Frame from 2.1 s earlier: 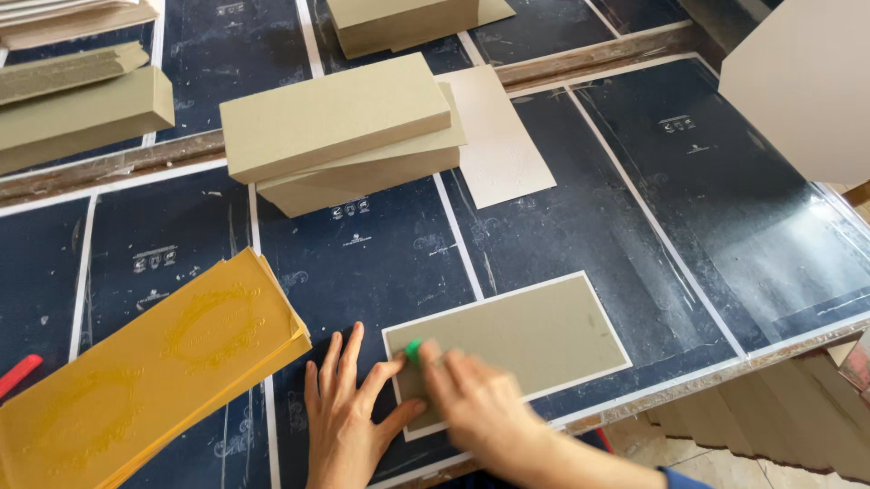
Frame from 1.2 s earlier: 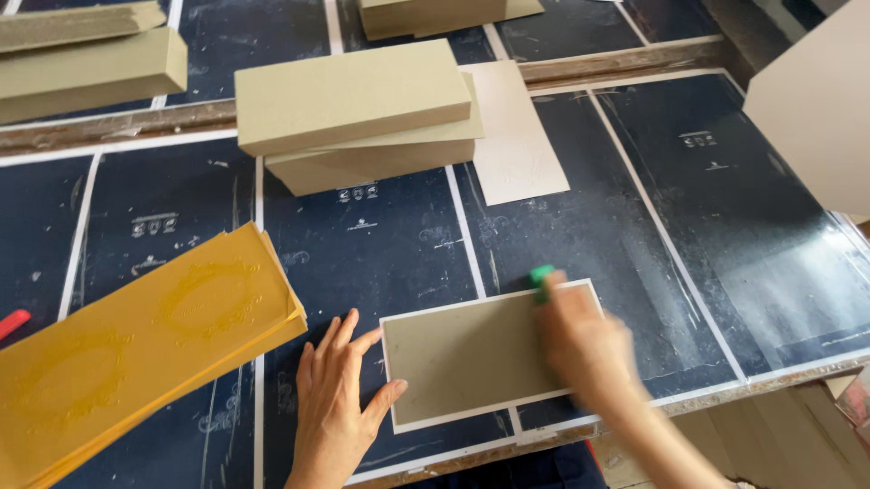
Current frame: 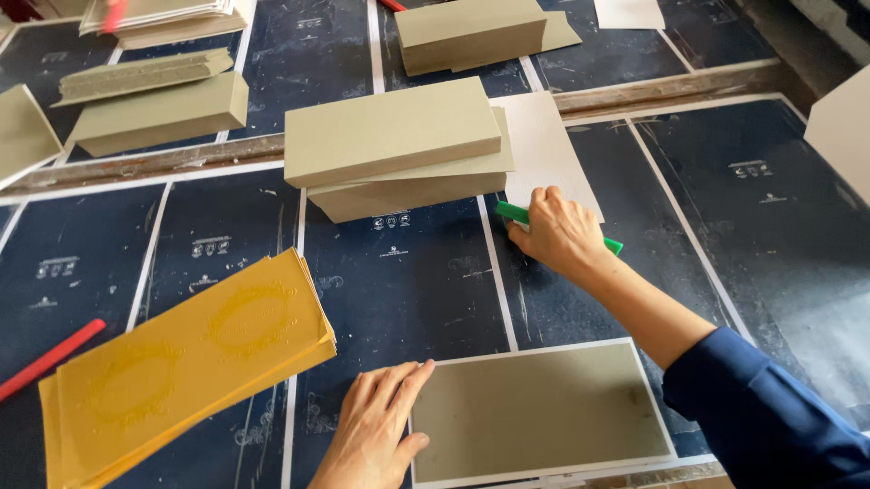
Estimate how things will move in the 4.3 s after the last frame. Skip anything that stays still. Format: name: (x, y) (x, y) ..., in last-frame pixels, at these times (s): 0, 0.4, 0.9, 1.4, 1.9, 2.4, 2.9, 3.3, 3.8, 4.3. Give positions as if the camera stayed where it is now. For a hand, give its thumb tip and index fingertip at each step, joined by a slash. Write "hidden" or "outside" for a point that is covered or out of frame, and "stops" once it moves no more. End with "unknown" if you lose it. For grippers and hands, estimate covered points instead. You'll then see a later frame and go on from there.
green plastic smoothing tool: (559, 228) (643, 217) (574, 164) (619, 149) (563, 471) (549, 477) (533, 152) (510, 96) (515, 106) (528, 146)
white embossed paper sheet: (546, 159) (586, 152) (598, 162) (650, 165) (561, 385) (557, 392) stops
left hand: (423, 440)/(430, 364) (425, 439)/(433, 356) (446, 421)/(439, 336) (449, 419)/(437, 336) (424, 395)/(429, 335) (431, 390)/(427, 330) (429, 385)/(427, 327) (432, 389)/(432, 333) (485, 481)/(467, 383) (426, 427)/(408, 366)
right hand: (509, 223)/(542, 209) (619, 218)/(625, 210) (528, 167)/(556, 144) (595, 145)/(599, 135) (517, 468)/(524, 451) (509, 466)/(514, 466) (488, 185)/(488, 111) (481, 127)/(500, 104) (485, 141)/(491, 99) (518, 139)/(506, 136)

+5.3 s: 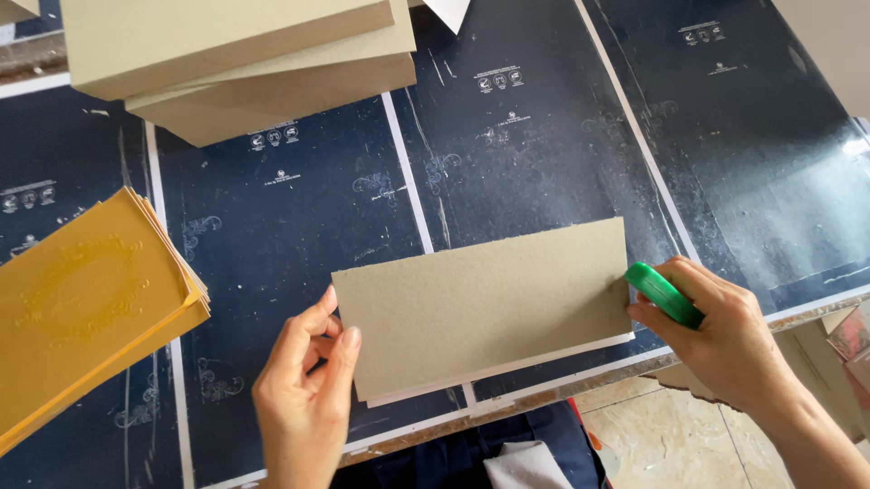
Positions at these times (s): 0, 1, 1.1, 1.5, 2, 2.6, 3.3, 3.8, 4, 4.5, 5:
green plastic smoothing tool: (673, 302) (664, 292) (664, 295) (659, 296) (460, 378) (425, 367) (489, 299) outside outside (657, 2) (575, 378)
white embossed paper sheet: hidden hidden hidden hidden hidden outside outside outside outside outside (494, 305)
left hand: (354, 337)/(338, 296) (357, 348)/(348, 294) (358, 346)/(352, 295) (353, 351)/(354, 306) (374, 375)/(366, 309) (373, 372)/(365, 312) (375, 374)/(343, 286) (389, 368)/(353, 293) (364, 338)/(357, 299) (383, 378)/(355, 301) (349, 356)/(335, 293)
right hand: (635, 308)/(644, 304) (637, 307)/(635, 295) (638, 308)/(643, 305) (636, 310)/(646, 309) (443, 383)/(399, 332) (413, 358)/(390, 319) (467, 286)/(457, 255) (577, 3)/outside outside (625, 21)/outside (527, 411)/(520, 358)

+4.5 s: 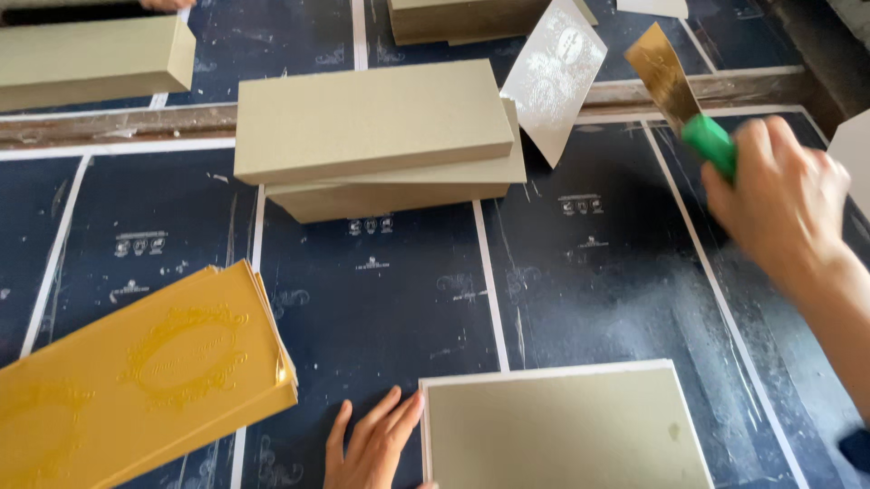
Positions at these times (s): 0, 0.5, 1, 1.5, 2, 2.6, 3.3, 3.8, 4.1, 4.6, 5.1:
green plastic smoothing tool: (741, 170) outside (627, 269) (516, 86) (517, 93) (559, 145) (804, 451) (739, 441) (734, 431) (747, 433) (747, 438)
white embossed paper sheet: (673, 92) (567, 430) (565, 440) (565, 440) (565, 440) (565, 440) hidden hidden hidden hidden hidden
grey cardboard panel: hidden hidden hidden (377, 112) (370, 108) (384, 125) (563, 410) (558, 427) (556, 421) (566, 418) (565, 422)
left hand: (435, 484)/(420, 396) (415, 461)/(415, 393) (419, 463)/(415, 393) (419, 460)/(416, 396) (420, 463)/(419, 399) (415, 462)/(422, 403) (442, 444)/(415, 396) (437, 459)/(433, 407) (428, 463)/(431, 414) (433, 456)/(437, 414) (435, 453)/(442, 413)
right hand: (708, 178)/(740, 166) outside (587, 279)/(595, 259) (492, 125)/(521, 66) (502, 137)/(524, 92) (515, 151)/(534, 133) (727, 453)/(740, 421) (701, 451)/(704, 445) (702, 445)/(696, 431) (714, 442)/(706, 425) (715, 449)/(706, 431)

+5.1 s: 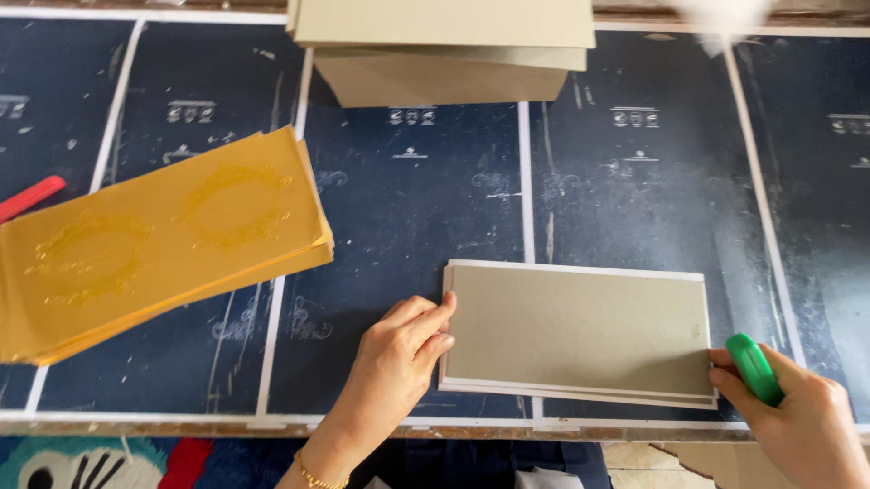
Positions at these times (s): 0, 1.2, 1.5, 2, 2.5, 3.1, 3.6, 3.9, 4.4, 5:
green plastic smoothing tool: (757, 371) (750, 367) (648, 322) (650, 316) (689, 310) (670, 45) (656, 36) (810, 65) (680, 420) (685, 345)
white embossed paper sheet: hidden (644, 22) (644, 22) (644, 22) (644, 22) (644, 22) (679, 7) (720, 28) (562, 320) (588, 346)
left hand: (448, 333)/(459, 300) (446, 335)/(459, 299) (442, 339)/(453, 297) (444, 341)/(455, 305) (443, 341)/(442, 288) (445, 349)/(437, 266) (462, 344)/(446, 276) (445, 348)/(436, 265) (434, 340)/(434, 266) (426, 318)/(425, 256)
right hand: (722, 378)/(716, 362) (715, 371)/(713, 364) (632, 332)/(616, 293) (613, 314)/(624, 265) (659, 283)/(676, 252) (615, 49)/(662, 53) (624, 22)/(619, 26) (747, 53)/(779, 49) (605, 452)/(615, 387) (640, 326)/(649, 325)

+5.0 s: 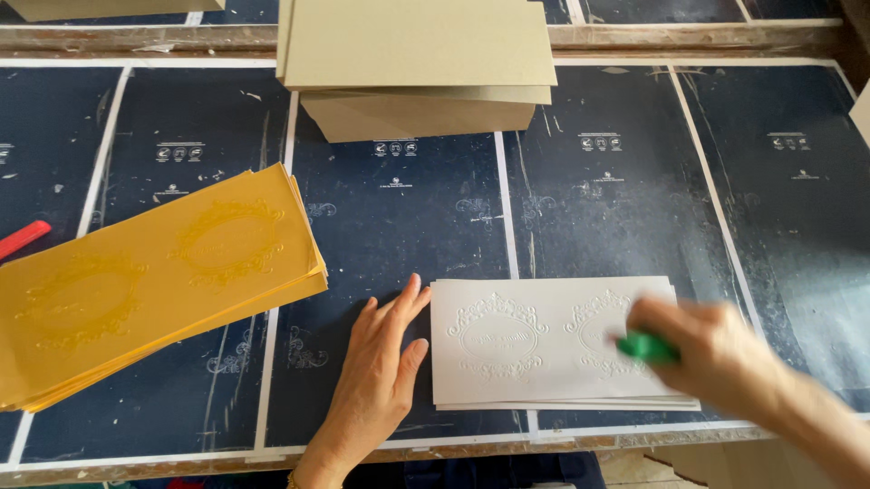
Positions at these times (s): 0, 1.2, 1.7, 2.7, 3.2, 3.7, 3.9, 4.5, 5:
green plastic smoothing tool: (666, 350) (804, 354) (735, 359) (743, 356) (722, 360) (713, 358) (712, 358) (661, 309) (616, 309)
grey cardboard panel: hidden (553, 291) (551, 338) (569, 336) (554, 342) stops
left hand: (423, 341)/(419, 282) (425, 335)/(411, 289) (438, 362)/(437, 318) (438, 357)/(442, 327) (435, 360)/(443, 332) (434, 364)/(444, 329) (434, 365)/(446, 322) (436, 367)/(445, 323) (436, 367)/(433, 295)
right hand: (623, 336)/(632, 334) (710, 348)/(727, 309) (692, 366)/(689, 359) (703, 363)/(701, 349) (692, 371)/(691, 362) (686, 367)/(692, 370) (685, 371)/(705, 366) (629, 307)/(635, 275) (587, 299)/(592, 264)

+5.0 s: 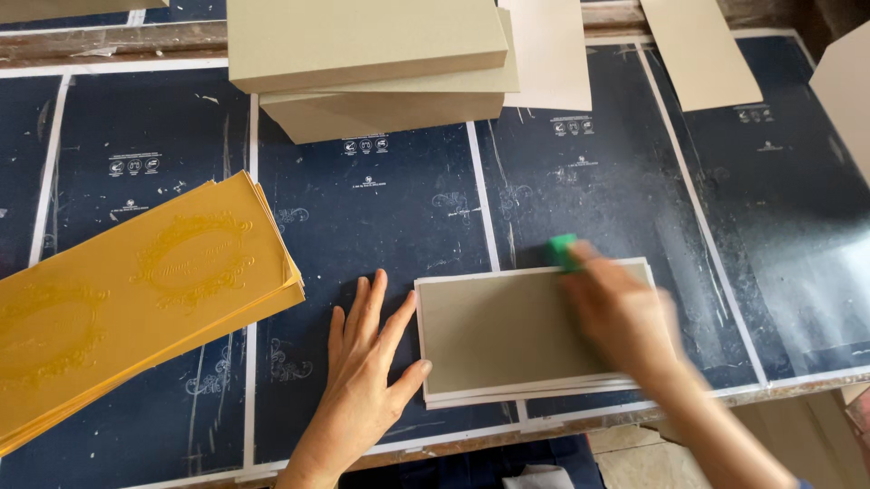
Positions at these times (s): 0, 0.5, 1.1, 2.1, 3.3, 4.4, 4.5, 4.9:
green plastic smoothing tool: (595, 292) (633, 265) (686, 62) (639, 382) (543, 21) (706, 318) stops
white embossed paper sheet: (699, 48) (699, 48) (689, 26) (543, 335) (544, 335) hidden hidden hidden
grey cardboard panel: hidden hidden hidden hidden (358, 18) (549, 332) stops
left hand: (424, 365)/(415, 294) (423, 369)/(415, 296) (424, 349)/(400, 305) (412, 350)/(396, 289) (397, 346)/(382, 292) (436, 370)/(432, 324) (435, 366)/(433, 323) (431, 364)/(433, 326)
right hand: (567, 284)/(569, 249) (612, 259)/(614, 221) (660, 45)/(676, 38) (578, 397)/(580, 372) (514, 30)/(526, 23) (672, 335)/(674, 321) (671, 334)/(674, 322) (679, 333)/(675, 318)

